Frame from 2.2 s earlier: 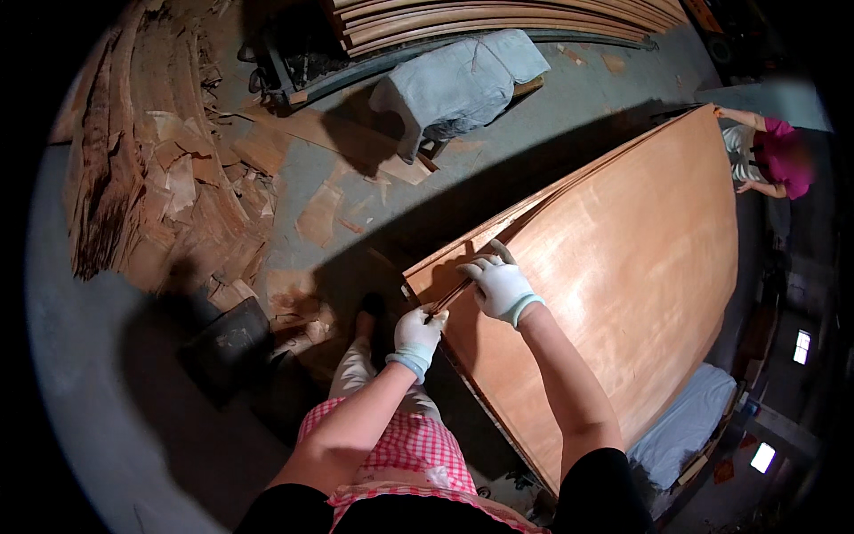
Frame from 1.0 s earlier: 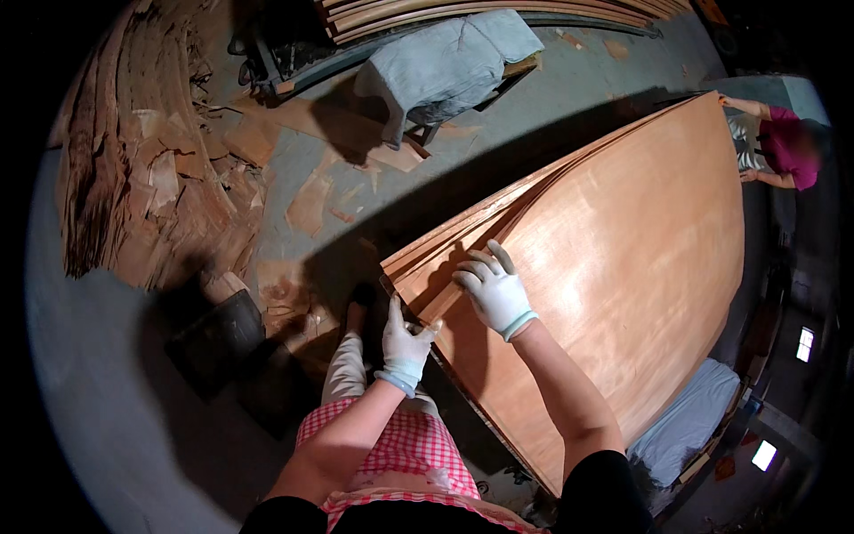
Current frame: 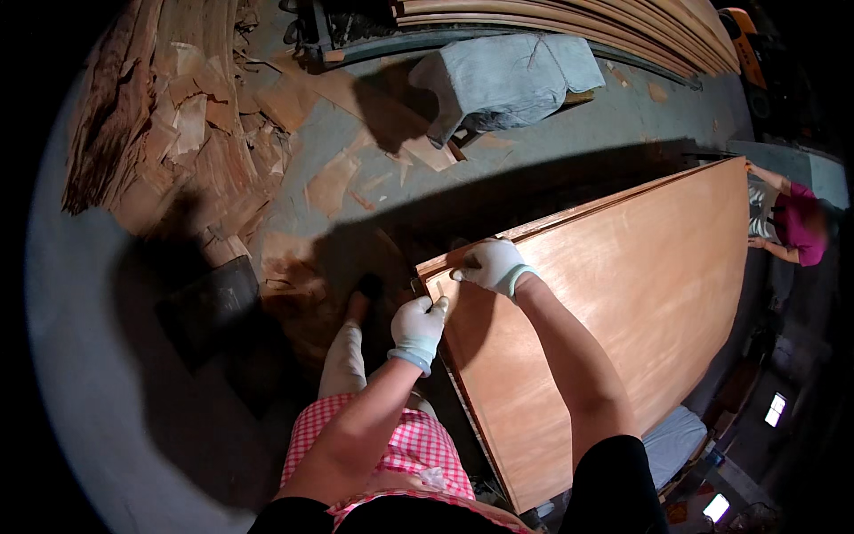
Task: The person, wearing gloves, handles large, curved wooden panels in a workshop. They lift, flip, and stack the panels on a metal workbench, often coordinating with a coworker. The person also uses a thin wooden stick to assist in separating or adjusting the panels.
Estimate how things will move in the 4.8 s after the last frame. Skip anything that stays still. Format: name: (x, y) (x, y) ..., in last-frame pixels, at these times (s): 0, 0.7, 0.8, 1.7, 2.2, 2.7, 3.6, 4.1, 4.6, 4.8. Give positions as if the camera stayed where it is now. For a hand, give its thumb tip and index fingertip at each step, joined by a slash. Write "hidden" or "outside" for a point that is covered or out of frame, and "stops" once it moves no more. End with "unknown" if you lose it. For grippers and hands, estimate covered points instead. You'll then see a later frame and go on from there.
bundle of thin wood veneer sheets: (621, 307) (630, 311) (630, 311) (626, 310) (639, 301) (630, 314) (667, 393) (621, 395) (607, 407) (621, 393)
left hand: (446, 300)/(435, 309) (445, 293)/(437, 303) (446, 294)/(436, 302) (450, 295)/(438, 305) (445, 284)/(436, 295) (427, 319)/(392, 288) (538, 372)/(547, 352) (434, 294)/(433, 263) (471, 390)/(459, 372) (468, 330)/(452, 312)
right hand: (455, 276)/(468, 267) (460, 277)/(459, 251) (461, 278)/(459, 250) (454, 285)/(463, 265) (450, 274)/(459, 258) (472, 280)/(470, 265) (453, 434)/(438, 425) (497, 492)/(505, 474) (487, 478)/(479, 466) (505, 486)/(503, 470)

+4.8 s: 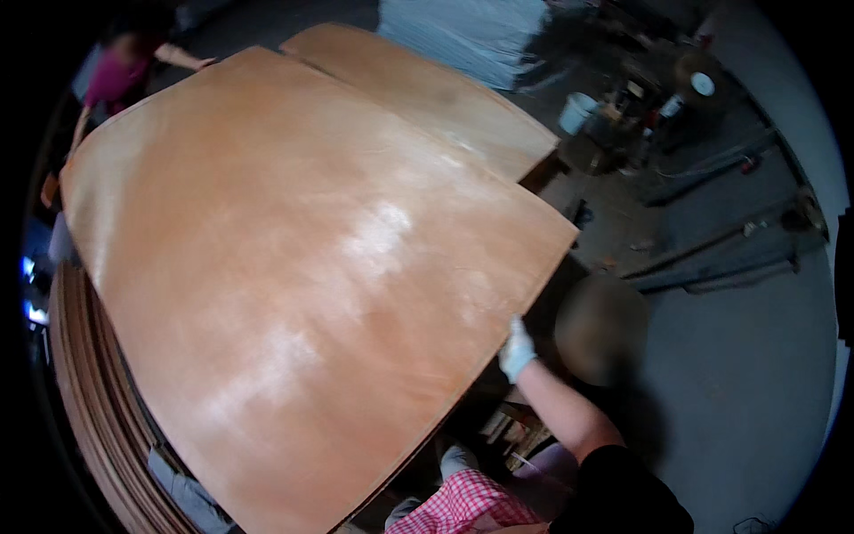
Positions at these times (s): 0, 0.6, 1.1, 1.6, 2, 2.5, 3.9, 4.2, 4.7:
bundle of thin wood veneer sheets: (300, 240) (262, 269) (239, 284) (193, 325) (196, 325) (239, 302) (120, 423) (101, 439) hidden
left hand: (316, 493)/(321, 489) outside/(273, 528) outside/(269, 520) outside/(273, 528) outside/(285, 526) (361, 522)/(344, 503) outside/(241, 533) outside unknown
right hand: (513, 310)/(496, 312) (552, 245)/(542, 247) (500, 347)/(507, 325) (415, 441)/(386, 426) (416, 451)/(392, 434) (443, 349)/(463, 323) (284, 514)/(300, 507) (243, 519)/(248, 514) outside

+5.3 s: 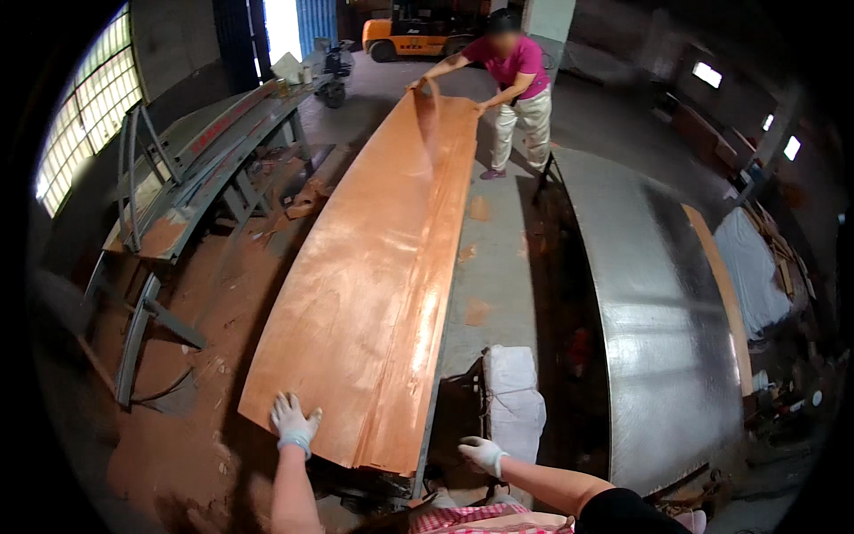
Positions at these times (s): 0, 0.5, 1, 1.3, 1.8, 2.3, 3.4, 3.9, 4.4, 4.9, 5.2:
bundle of thin wood veneer sheets: (380, 254) (400, 249) (346, 189) stops
bundle of thin wood veneer sheets: (723, 294) (723, 294) (723, 294) (723, 294) (723, 294) (723, 294) (723, 294) (728, 343) (728, 350) (742, 344) (754, 335)
left hand: (319, 413)/(288, 392) (325, 423)/(301, 414) (492, 457)/(490, 444) (541, 473)/(539, 469) (602, 454)/(599, 453) (672, 441)/(669, 437) (738, 404)/(735, 401) (719, 393)/(709, 395) (724, 388)/(716, 391) (739, 380)/(733, 383) (752, 380)/(747, 382)
right hand: (459, 447)/(459, 441) (442, 486)/(435, 484) (572, 513)/(566, 506) outside (653, 533)/(648, 531) (713, 478)/(711, 474) (745, 420)/(742, 419) (740, 395)/(742, 394) (739, 390)/(738, 389) (747, 384)/(746, 384) (756, 386)/(754, 385)

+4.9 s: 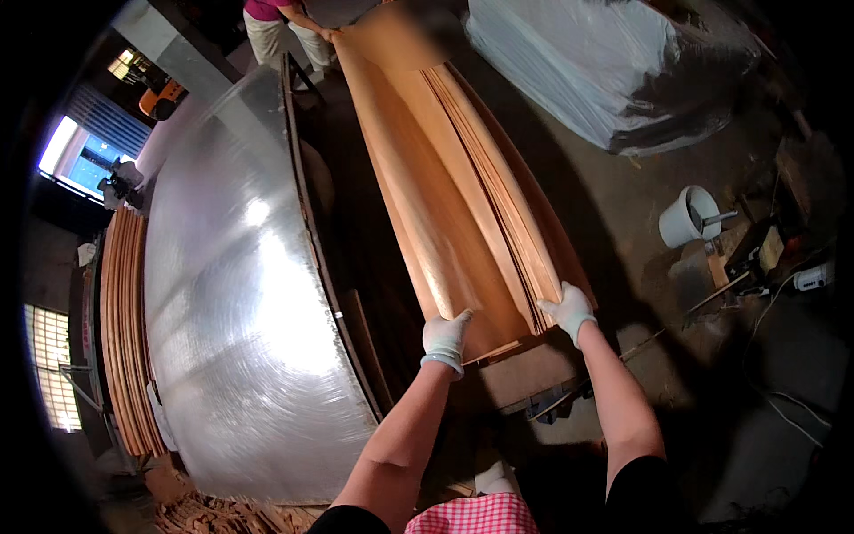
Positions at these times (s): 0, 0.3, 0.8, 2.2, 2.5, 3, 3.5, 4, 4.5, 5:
bundle of thin wood veneer sheets: (447, 200) (400, 187) (196, 292) (189, 352) (148, 367) (152, 376) (154, 380) (167, 371) (189, 391) (183, 412)
left hand: (459, 314)/(450, 322) (394, 362)/(392, 361) (227, 469)/(231, 464) (251, 477)/(237, 462) (215, 467)/(216, 460) (203, 466)/(216, 457) (211, 478)/(222, 468) (213, 484)/(222, 477) (214, 476)/(221, 479) (212, 475)/(215, 480)
right hand: (536, 303)/(546, 294) (513, 340)/(526, 326) (311, 470)/(321, 457) (266, 476)/(285, 466) (200, 481)/(209, 478) (186, 488)/(193, 489) (189, 495)/(198, 491) (237, 461)/(242, 450) (307, 452)/(334, 437) (258, 486)/(276, 468)

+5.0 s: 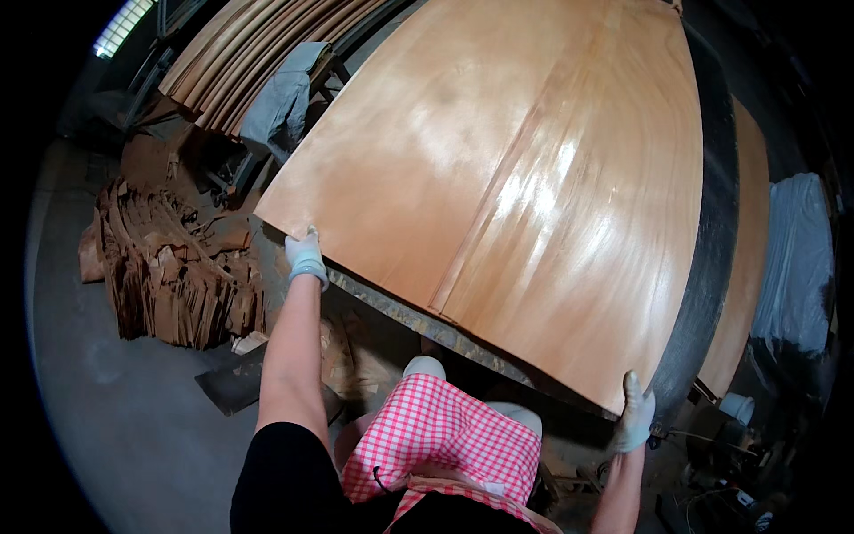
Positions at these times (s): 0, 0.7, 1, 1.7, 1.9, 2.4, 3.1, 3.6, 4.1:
bundle of thin wood veneer sheets: (520, 154) (526, 149) (530, 139) (580, 151) (585, 144) (606, 138) (647, 209) (638, 225) (665, 268)
left hand: (317, 223)/(305, 230) (377, 259)/(361, 240) (457, 276)/(430, 249) (468, 256)/(467, 246) (447, 274)/(424, 239) (445, 274)/(422, 238) (443, 267)/(419, 231) (424, 256)/(402, 223) (377, 248)/(355, 235)
right hand: (632, 375)/(639, 363) (586, 381)/(604, 370) (531, 368)/(550, 351) (535, 322)/(557, 303) (586, 333)/(576, 344) (630, 352)/(629, 345) (659, 408)/(663, 406) (620, 421)/(632, 421) (668, 415)/(661, 420)

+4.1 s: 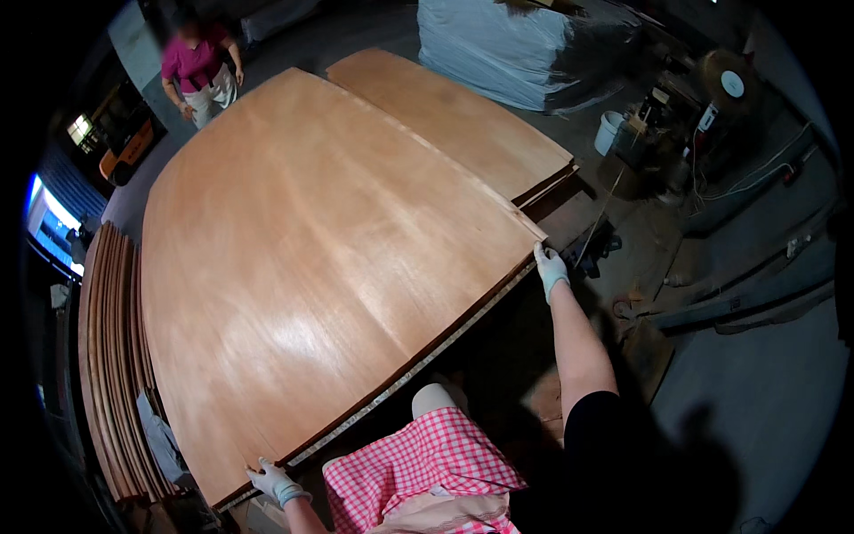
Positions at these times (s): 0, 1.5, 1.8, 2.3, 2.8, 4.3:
bundle of thin wood veneer sheets: (320, 247) (270, 290) (258, 290) (234, 333) (216, 343) (227, 337)
left hand: (257, 461)/(246, 468) (260, 478)/(261, 476) (259, 492)/(261, 491) (242, 495)/(245, 492) (220, 511)/(227, 516) (212, 499)/(219, 502)
right hand: (530, 244)/(544, 249) (502, 261)/(500, 276) (506, 259)/(504, 266) (520, 246)/(517, 262) (509, 249)/(508, 264) (525, 253)/(520, 265)

